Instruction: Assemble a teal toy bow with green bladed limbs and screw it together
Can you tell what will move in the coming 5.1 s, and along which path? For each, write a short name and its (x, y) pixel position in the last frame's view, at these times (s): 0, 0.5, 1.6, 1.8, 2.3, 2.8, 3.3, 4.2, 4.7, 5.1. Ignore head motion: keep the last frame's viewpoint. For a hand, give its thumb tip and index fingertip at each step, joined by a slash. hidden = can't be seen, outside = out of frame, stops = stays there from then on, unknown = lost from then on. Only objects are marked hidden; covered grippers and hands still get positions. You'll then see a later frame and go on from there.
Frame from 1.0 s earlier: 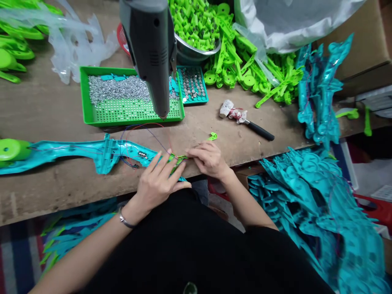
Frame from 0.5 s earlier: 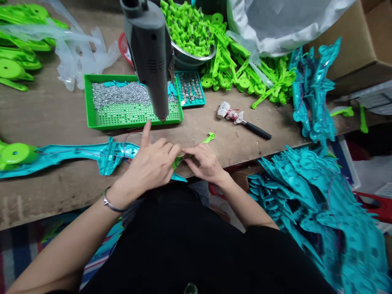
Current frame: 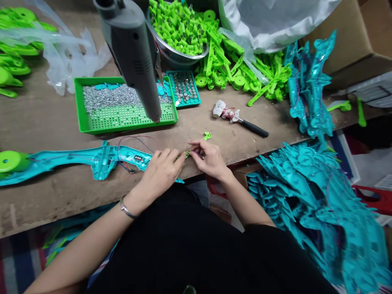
green limb base half: (189, 153) (194, 148) (196, 146) (196, 145) (196, 146) (195, 147) (195, 147) (186, 154) stops
thin red and blue wires: (135, 138) (137, 138) (137, 138) (138, 137) (138, 138) (138, 138) (138, 138) (134, 137) (125, 136) (122, 160)
left hand: (182, 162)/(185, 152) (177, 165)/(185, 160) (180, 165)/(184, 163) (181, 165)/(185, 163) (181, 165)/(186, 162) (179, 166)/(187, 162) (180, 166)/(188, 162) (172, 160)/(182, 148) (170, 161)/(167, 157) (172, 162)/(166, 164)
right hand: (191, 152)/(188, 144) (200, 148)/(198, 143) (206, 148)/(204, 143) (205, 148)/(203, 142) (203, 143)/(202, 142) (201, 144)/(202, 142) (203, 145)/(201, 144) (190, 154)/(185, 156) (185, 156)/(184, 158) (182, 156)/(183, 158)

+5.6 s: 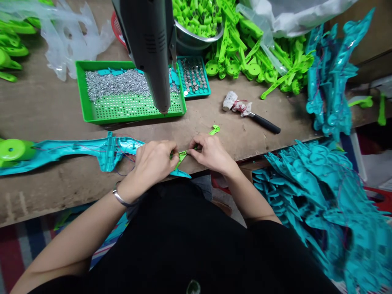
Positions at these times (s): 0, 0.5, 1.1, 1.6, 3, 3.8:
thin red and blue wires: (126, 166) (125, 168) (125, 170) (121, 167) (126, 155) (162, 152)
left hand: (175, 152)/(174, 155) (174, 152)/(172, 156) (176, 152)/(174, 156) (177, 156)/(171, 161) (159, 152)/(156, 159) (147, 150)/(147, 154)
right hand: (190, 150)/(191, 152) (192, 152)/(191, 151) (190, 150)/(188, 151) (184, 152)/(186, 151) (176, 158)/(168, 155) (167, 162)/(157, 156)

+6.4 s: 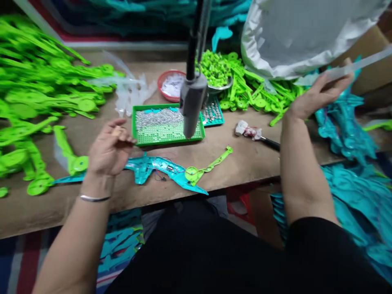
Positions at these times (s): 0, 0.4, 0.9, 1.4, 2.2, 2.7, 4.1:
translucent white plastic blade: hidden (248, 146) (223, 166) (219, 166) (217, 168) stops
left hand: (130, 127)/(134, 121) (154, 169)/(159, 157) (202, 194)/(200, 174) (199, 193)/(199, 175) (199, 193)/(199, 174) (199, 193)/(200, 174) (196, 189)/(207, 178)

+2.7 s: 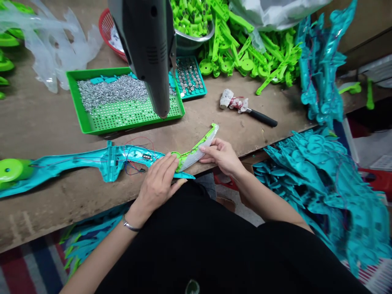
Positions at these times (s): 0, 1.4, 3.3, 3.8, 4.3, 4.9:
green limb cover half: hidden hidden hidden hidden (264, 15) (291, 76)
left hand: (184, 178)/(181, 160) (180, 174)/(190, 162) unknown
right hand: (198, 147)/(205, 146) (207, 124)/(216, 130) (264, 61)/(265, 49) (264, 64)/(259, 57) (256, 14)/(253, 9) (354, 55)/(388, 36)

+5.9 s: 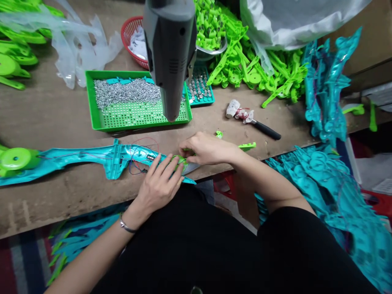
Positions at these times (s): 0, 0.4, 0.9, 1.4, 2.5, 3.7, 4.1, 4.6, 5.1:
green limb cover half: (219, 147) (215, 150) (212, 150) (210, 154) (222, 156) (202, 153) stops
left hand: (180, 177)/(184, 165) (183, 176)/(184, 162) (183, 175)/(184, 162) (182, 175)/(184, 162) (180, 176)/(185, 164) (189, 171)/(193, 156) (189, 167)/(189, 151) (189, 171)/(195, 153) (191, 174)/(199, 153)
right hand: (190, 157)/(185, 158) (187, 156)/(181, 155) (189, 155)/(182, 154) (189, 157)/(181, 156) (204, 134)/(193, 132) (220, 133)/(222, 131) (216, 134)/(219, 132) stops

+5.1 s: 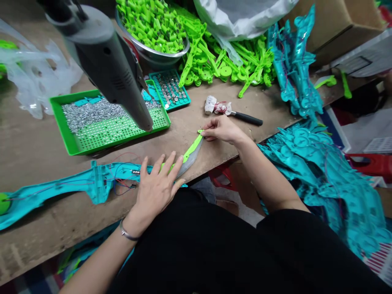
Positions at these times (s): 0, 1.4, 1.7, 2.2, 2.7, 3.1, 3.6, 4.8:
translucent white plastic blade: (192, 158) (192, 158) (192, 158) (190, 154) (185, 152) (180, 155) (169, 150) (169, 150)
green limb cover half: (187, 154) (188, 152) (187, 153) (186, 153) (182, 149) (179, 151) (171, 152) (185, 162)
left hand: (181, 177)/(184, 156) (189, 186)/(174, 154) (183, 183)/(170, 152) (161, 176)/(164, 169) (160, 172)/(162, 166) (157, 174)/(163, 164) (136, 176)/(142, 172) (172, 190)/(174, 170)
right hand: (197, 136)/(203, 132) (179, 159)/(185, 156) (176, 162)/(183, 159) (175, 162)/(182, 155) (162, 176)/(170, 162) (177, 157)/(187, 165) (150, 148)/(161, 150) (190, 134)/(188, 135)

